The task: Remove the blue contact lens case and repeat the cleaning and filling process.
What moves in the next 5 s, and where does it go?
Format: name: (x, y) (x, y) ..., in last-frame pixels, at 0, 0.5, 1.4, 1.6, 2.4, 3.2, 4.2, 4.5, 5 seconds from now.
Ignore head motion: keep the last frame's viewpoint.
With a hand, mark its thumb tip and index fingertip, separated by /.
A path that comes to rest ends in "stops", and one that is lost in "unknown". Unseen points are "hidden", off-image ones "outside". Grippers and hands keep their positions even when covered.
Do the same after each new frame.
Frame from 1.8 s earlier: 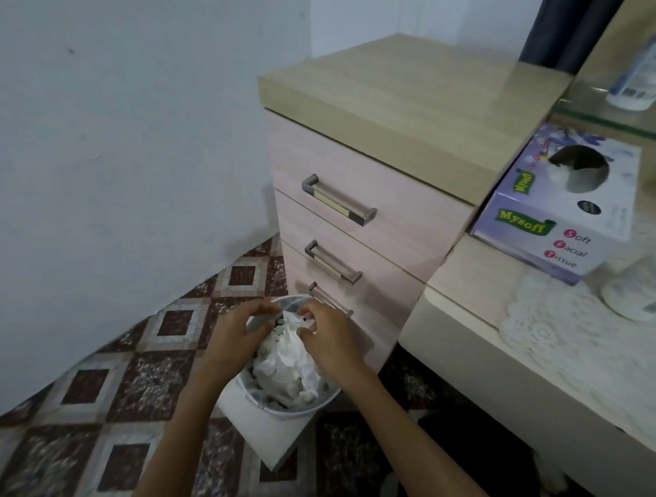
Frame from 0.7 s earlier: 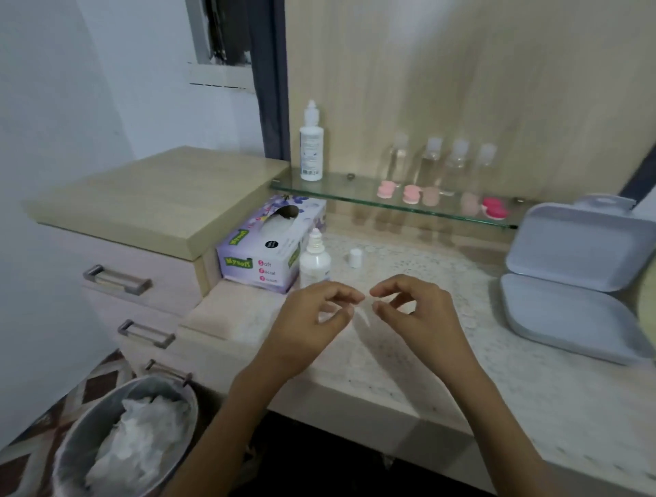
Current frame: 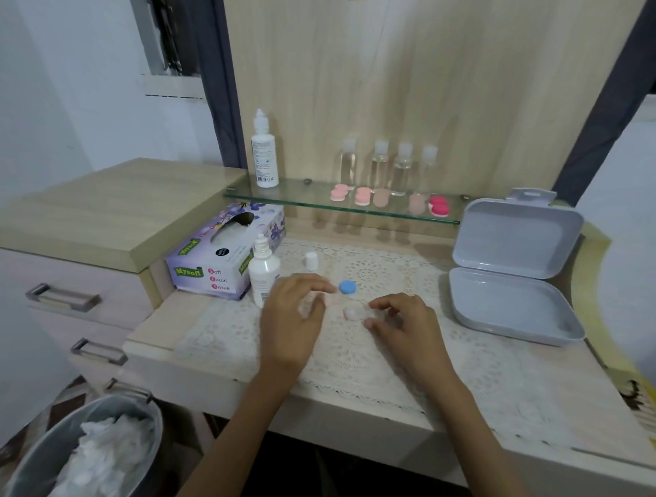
short white solution bottle: (264, 274) (265, 272) (315, 298) (317, 297) (318, 296) (333, 296) (343, 294) stops
left hand: (319, 295)/(332, 284) (284, 285)/(266, 254) (311, 313)/(324, 277) (309, 308)/(324, 275) (310, 305)/(323, 273) (321, 310)/(338, 275) (324, 301)/(344, 275) stops

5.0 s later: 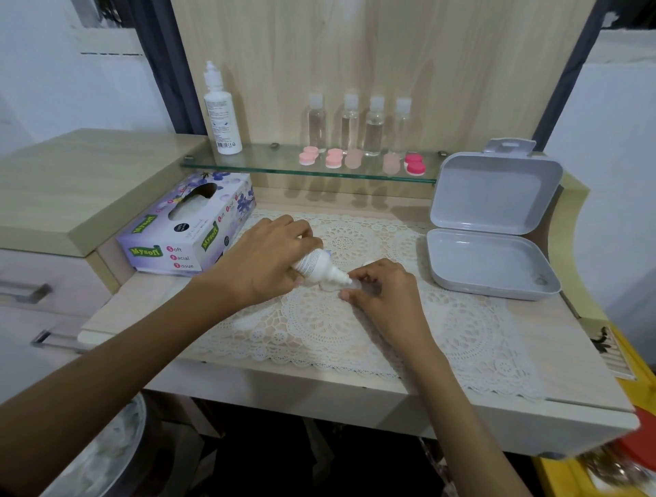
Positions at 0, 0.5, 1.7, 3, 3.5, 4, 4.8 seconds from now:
blue lens case cap: (322, 257) (322, 257) (322, 257) (327, 279) stops
short white solution bottle: (316, 265) (278, 248) (235, 243) stops
left hand: (298, 276)/(318, 245) (288, 266)/(274, 234) (304, 258)/(321, 231) (331, 284)/(341, 275) (332, 287)/(344, 278) (340, 284)/(336, 276) (335, 285)/(338, 275)

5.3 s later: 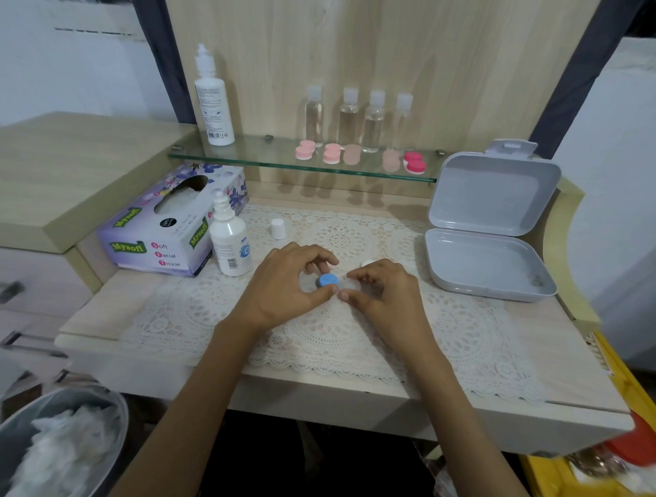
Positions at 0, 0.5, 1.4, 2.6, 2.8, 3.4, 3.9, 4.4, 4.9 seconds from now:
white lens case cap: (366, 262) (366, 262) (366, 262) (366, 272) (366, 270) (348, 284) stops
right hand: (336, 288)/(345, 272) (337, 287)/(345, 273) (336, 287)/(345, 273) (374, 279)/(363, 266) (374, 274)/(363, 258) (350, 287)/(341, 271) (351, 287)/(339, 269) (331, 288)/(353, 275) (348, 285)/(345, 273)

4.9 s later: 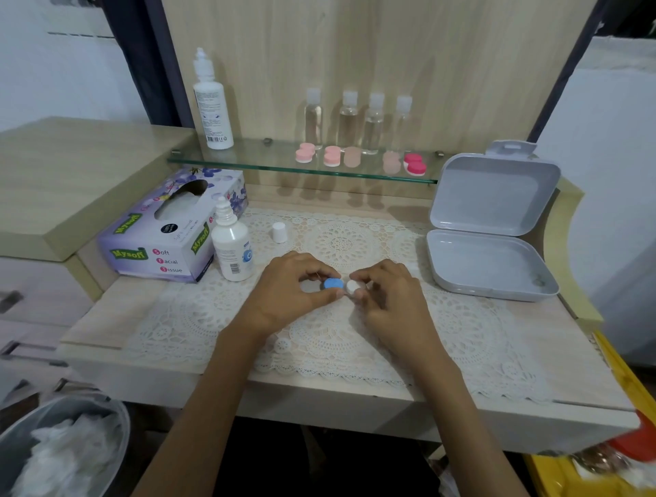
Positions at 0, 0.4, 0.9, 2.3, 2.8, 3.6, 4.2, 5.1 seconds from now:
right hand: (351, 288)/(348, 276) (336, 292)/(356, 271) (346, 289)/(351, 278) (348, 291)/(349, 275) (345, 291)/(349, 278) (338, 288)/(358, 267) (345, 288)/(352, 261) (347, 289)/(350, 262)

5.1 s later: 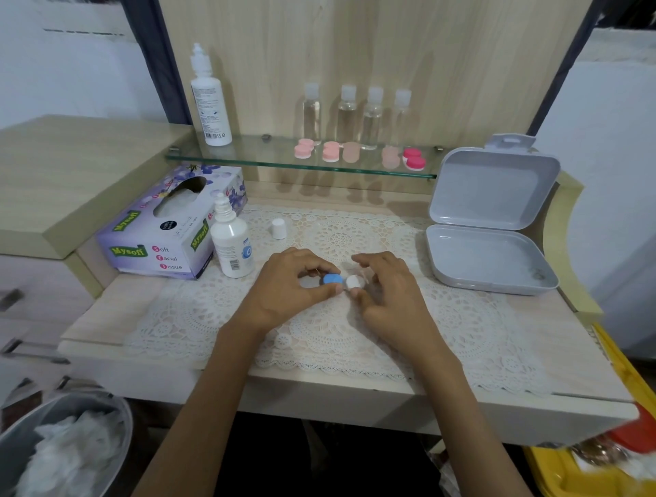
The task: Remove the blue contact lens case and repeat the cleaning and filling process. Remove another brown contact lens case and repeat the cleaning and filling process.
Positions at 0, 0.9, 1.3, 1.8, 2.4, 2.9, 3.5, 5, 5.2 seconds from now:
clear contact lens case base: (344, 284) (344, 284) (347, 278) (352, 277) (363, 220) (372, 153) stops
blue lens case cap: (333, 279) (333, 279) (340, 270) (348, 268) (361, 213) (371, 147) stops
white lens case cap: (355, 282) (354, 282) (354, 281) (356, 281) (365, 225) (373, 155) stops
brown contact lens case: (391, 157) (391, 157) (391, 157) (391, 157) (391, 157) hidden hidden (339, 263) (340, 267)
left hand: (342, 286)/(340, 272) (342, 286)/(341, 272) (339, 274)/(334, 262) (323, 265)/(316, 237) (324, 264)/(317, 236) (324, 264)/(317, 233) (323, 262)/(316, 233) (322, 266)/(322, 237) (321, 267)/(324, 239)
right hand: (347, 285)/(349, 257) (351, 287)/(349, 275) (348, 285)/(354, 271) (347, 284)/(359, 278) (355, 225)/(370, 223) (372, 154)/(385, 149) (372, 153)/(377, 144) (342, 269)/(337, 253) (345, 271)/(337, 258)

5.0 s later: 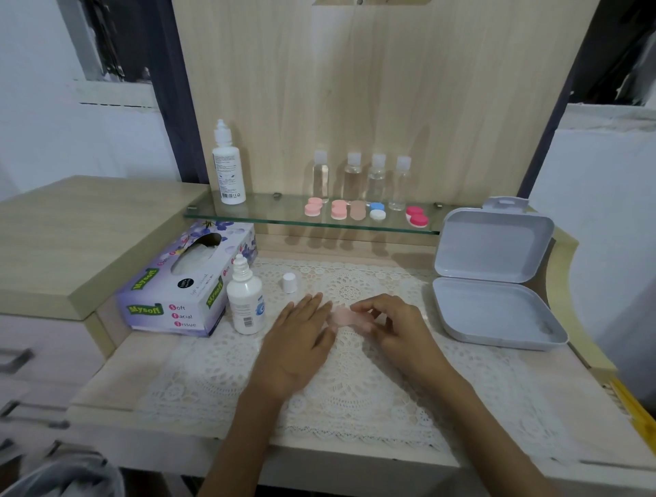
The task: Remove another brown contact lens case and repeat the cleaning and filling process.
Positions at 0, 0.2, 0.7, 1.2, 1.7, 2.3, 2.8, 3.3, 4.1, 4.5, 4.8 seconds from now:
left hand: (333, 321)/(332, 291) (332, 323)/(334, 293) (344, 327)/(347, 306) (339, 322)/(345, 310) (332, 325)/(344, 310) (328, 326)/(343, 310) (342, 322)/(341, 316) (336, 329)/(346, 312) (339, 331)/(344, 313) (338, 332)/(347, 301) (341, 332)/(345, 302)
right hand: (353, 324)/(348, 308) (356, 326)/(348, 313) (363, 328)/(347, 315) stops

